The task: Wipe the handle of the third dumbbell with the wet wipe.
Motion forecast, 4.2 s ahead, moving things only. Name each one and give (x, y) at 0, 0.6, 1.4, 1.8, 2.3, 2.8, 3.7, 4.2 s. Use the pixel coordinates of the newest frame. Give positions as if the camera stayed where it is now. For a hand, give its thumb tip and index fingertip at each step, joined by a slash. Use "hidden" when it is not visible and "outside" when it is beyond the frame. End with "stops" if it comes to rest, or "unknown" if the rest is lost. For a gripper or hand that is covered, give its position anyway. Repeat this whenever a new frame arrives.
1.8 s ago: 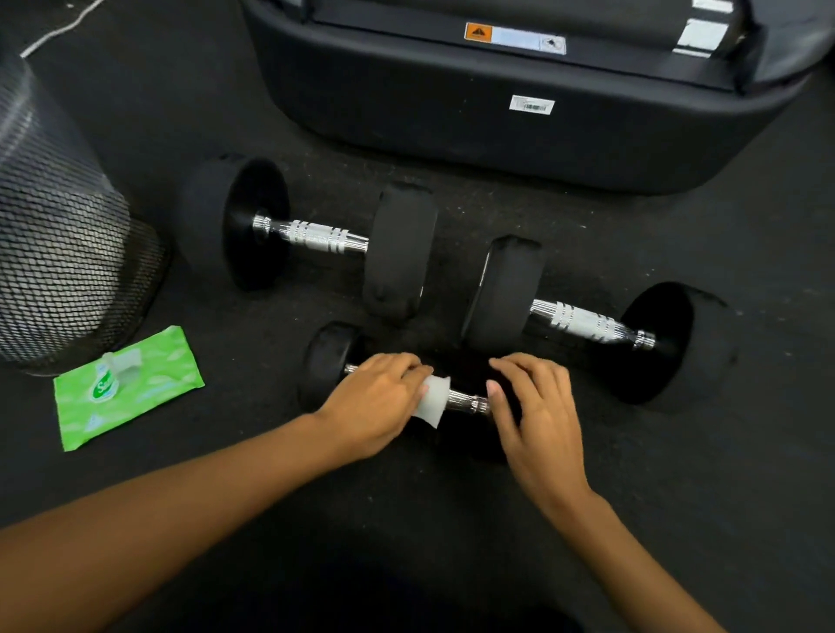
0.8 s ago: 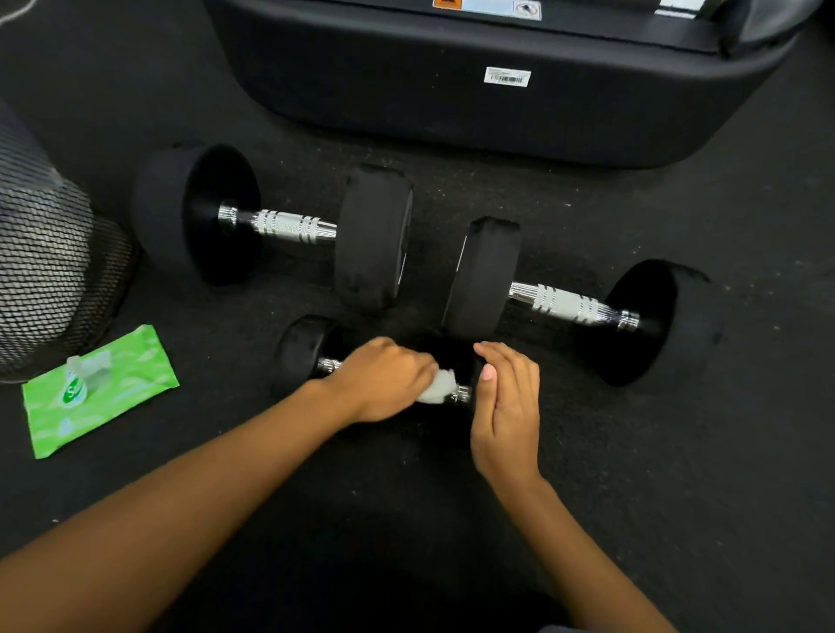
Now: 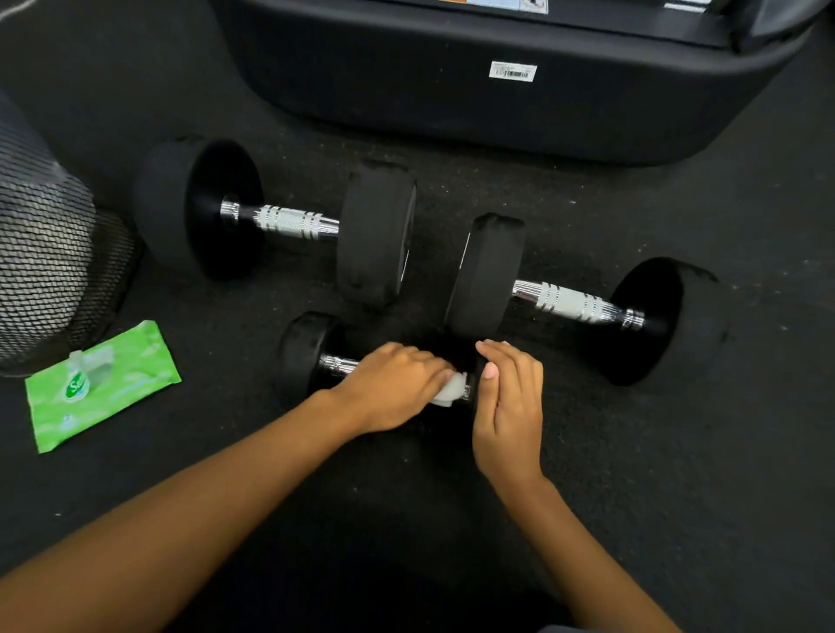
left hand: (454, 369)/(448, 369) (457, 363)/(439, 371) (437, 367)/(428, 380) (453, 400)/(457, 376) (430, 395)/(434, 382) (446, 397)/(442, 387) (442, 395)/(451, 371) (445, 370)/(438, 373)

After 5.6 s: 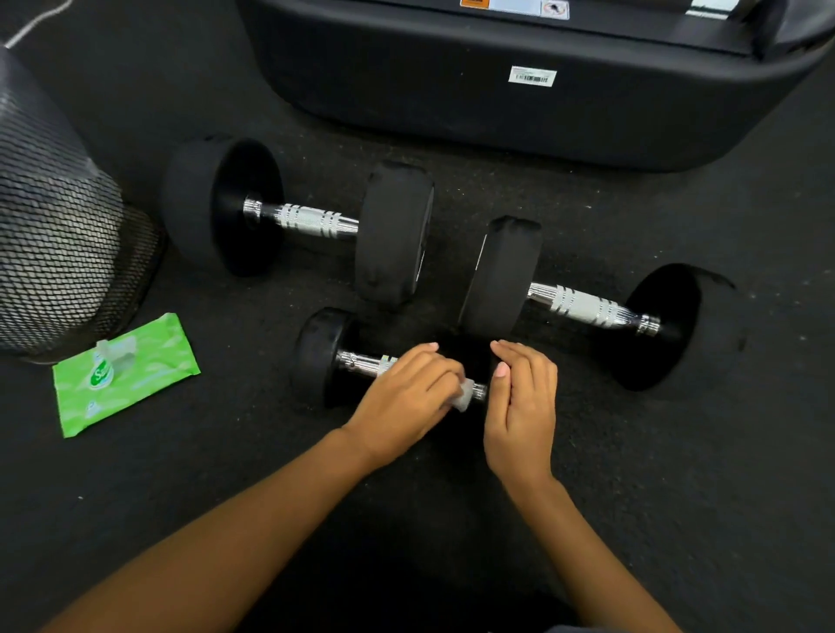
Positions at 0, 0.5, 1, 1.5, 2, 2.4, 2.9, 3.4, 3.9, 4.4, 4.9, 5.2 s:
white wet wipe: (461, 394) (463, 397) (462, 383) (475, 383) (468, 391) (470, 395) (470, 395) (466, 396) (444, 389) (445, 389) (441, 377) (466, 389)
left hand: (449, 390)/(452, 389) (454, 395)/(462, 387) (468, 367)/(448, 373) (478, 366)/(461, 370) (471, 376)/(473, 370) (465, 409)/(467, 382) (455, 400)/(463, 387) (473, 394)/(475, 371) (442, 392)/(444, 372) (442, 392)/(445, 371) (446, 366)/(433, 368) (469, 378)/(463, 373)

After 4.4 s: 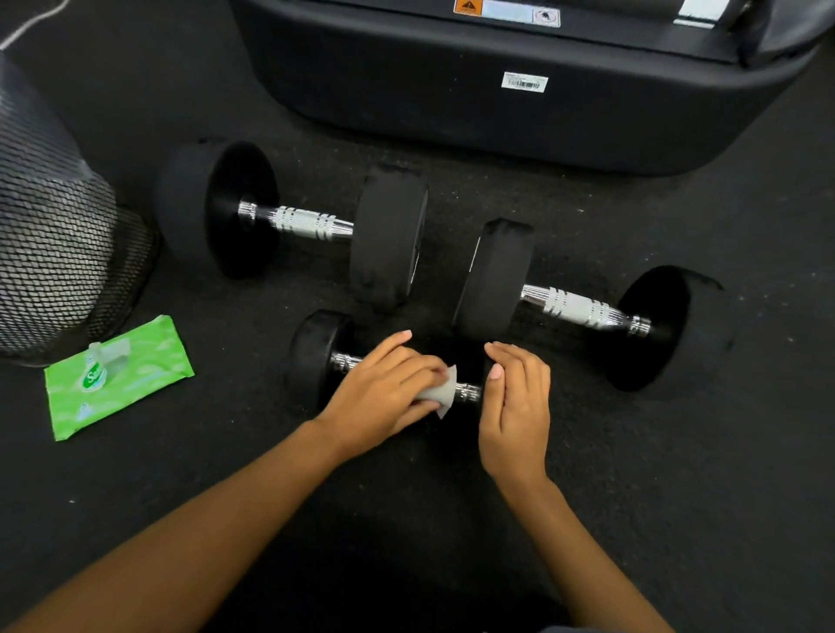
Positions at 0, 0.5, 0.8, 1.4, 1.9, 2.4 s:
white wet wipe: (440, 390) (436, 379) (460, 390) (463, 382) (460, 393) (436, 389)
left hand: (436, 393)/(440, 372) (441, 367)/(427, 370) (463, 379)/(458, 375) (468, 363)/(450, 369) (464, 389)/(463, 376) (444, 391)/(451, 357)

